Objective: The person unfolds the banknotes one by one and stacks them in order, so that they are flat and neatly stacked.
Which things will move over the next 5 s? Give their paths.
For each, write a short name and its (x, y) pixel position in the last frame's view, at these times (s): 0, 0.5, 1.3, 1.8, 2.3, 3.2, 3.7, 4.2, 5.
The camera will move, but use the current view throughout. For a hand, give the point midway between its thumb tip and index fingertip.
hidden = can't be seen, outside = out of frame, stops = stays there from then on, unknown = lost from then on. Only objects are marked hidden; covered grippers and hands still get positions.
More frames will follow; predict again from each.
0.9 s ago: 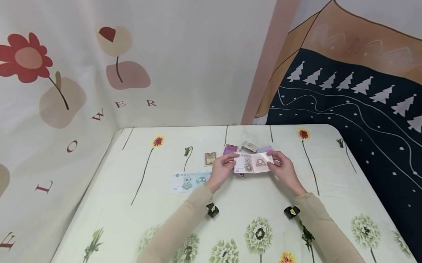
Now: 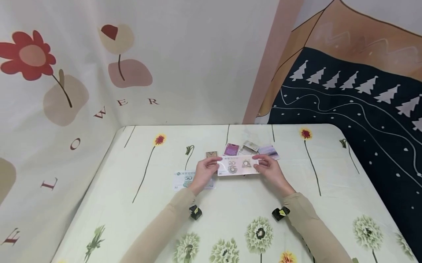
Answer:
pink 20 banknote: (238, 165) (227, 169) (215, 173) (206, 177) (196, 179) (190, 181) stops
left hand: (214, 163) (202, 167) (190, 169) (180, 171) (173, 175) (168, 177) stops
right hand: (249, 162) (237, 166) (225, 169) (215, 172) (207, 175) stops

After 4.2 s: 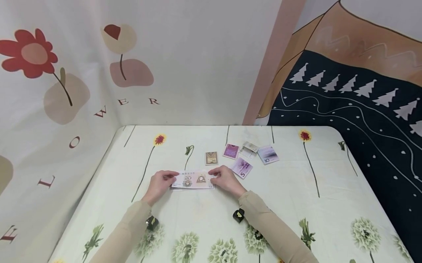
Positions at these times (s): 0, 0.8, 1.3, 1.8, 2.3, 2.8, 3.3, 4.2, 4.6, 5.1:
left hand: (170, 177) (168, 176) (171, 173) (181, 171) (196, 171) (216, 174) (228, 176) (257, 162) (261, 161) (260, 157)
right hand: (204, 178) (205, 176) (218, 170) (234, 167) (253, 160) (266, 154) (268, 155) stops

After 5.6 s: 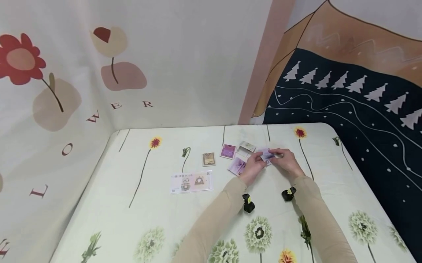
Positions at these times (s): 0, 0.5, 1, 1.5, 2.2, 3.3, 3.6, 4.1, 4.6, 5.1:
blue 10 banknote: (266, 156) (261, 161) (256, 162) (255, 163) (252, 162) (244, 166) (238, 168) (231, 169) (223, 168) (216, 171)
left hand: (259, 159) (254, 162) (250, 162) (250, 163) (243, 160) (226, 165) (217, 168) (206, 167) (199, 168) (191, 170)
right hand: (265, 156) (259, 161) (253, 161) (251, 160) (253, 158) (250, 161) (247, 163) (241, 164) (235, 163) (227, 166)

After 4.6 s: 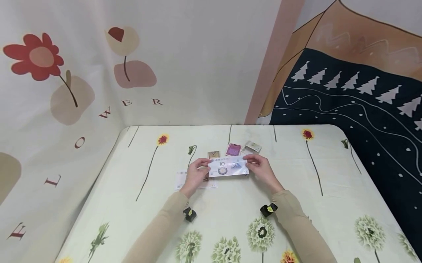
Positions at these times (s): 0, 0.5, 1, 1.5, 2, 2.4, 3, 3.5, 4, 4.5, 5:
blue 10 banknote: (228, 167) (220, 169) (207, 171) (197, 174) (194, 177) stops
left hand: (204, 165) (196, 167) (185, 171) (176, 174) (173, 175) (173, 176) (173, 177) (173, 178) (173, 178) (173, 175) (177, 173)
right hand: (240, 161) (232, 165) (220, 168) (210, 171) (207, 174) (206, 176) (207, 177) (207, 177) (207, 177) (210, 172) (223, 167)

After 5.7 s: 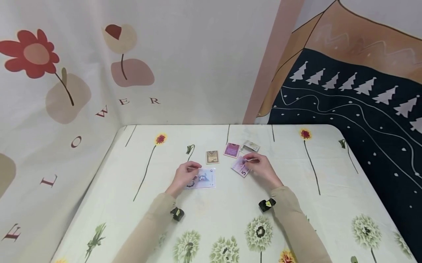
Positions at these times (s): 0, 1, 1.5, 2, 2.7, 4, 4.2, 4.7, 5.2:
purple 5 banknote: (241, 167) (241, 167) (241, 166) (242, 166) (239, 164) (232, 163) (232, 165) (231, 166) (230, 169)
left hand: (193, 170) (221, 168) (228, 168) (233, 165) (230, 165) (227, 162) (227, 161) (222, 160) (215, 161)
right hand: (239, 161) (241, 165) (240, 165) (241, 165) (237, 165) (228, 166) (228, 166) (231, 162) (233, 166)

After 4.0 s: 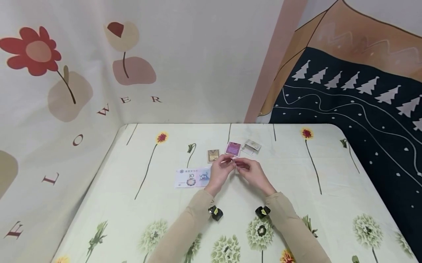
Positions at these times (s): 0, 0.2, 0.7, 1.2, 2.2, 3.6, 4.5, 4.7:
purple 5 banknote: (233, 162) (234, 164) (232, 165) (231, 168) (225, 169) (201, 173) (195, 176) (195, 177)
left hand: (228, 161) (228, 160) (223, 159) (216, 160) (204, 168) (178, 172) (171, 176) (172, 176)
right hand: (230, 165) (229, 165) (233, 162) (235, 165) (232, 168) (210, 170) (204, 173) (205, 173)

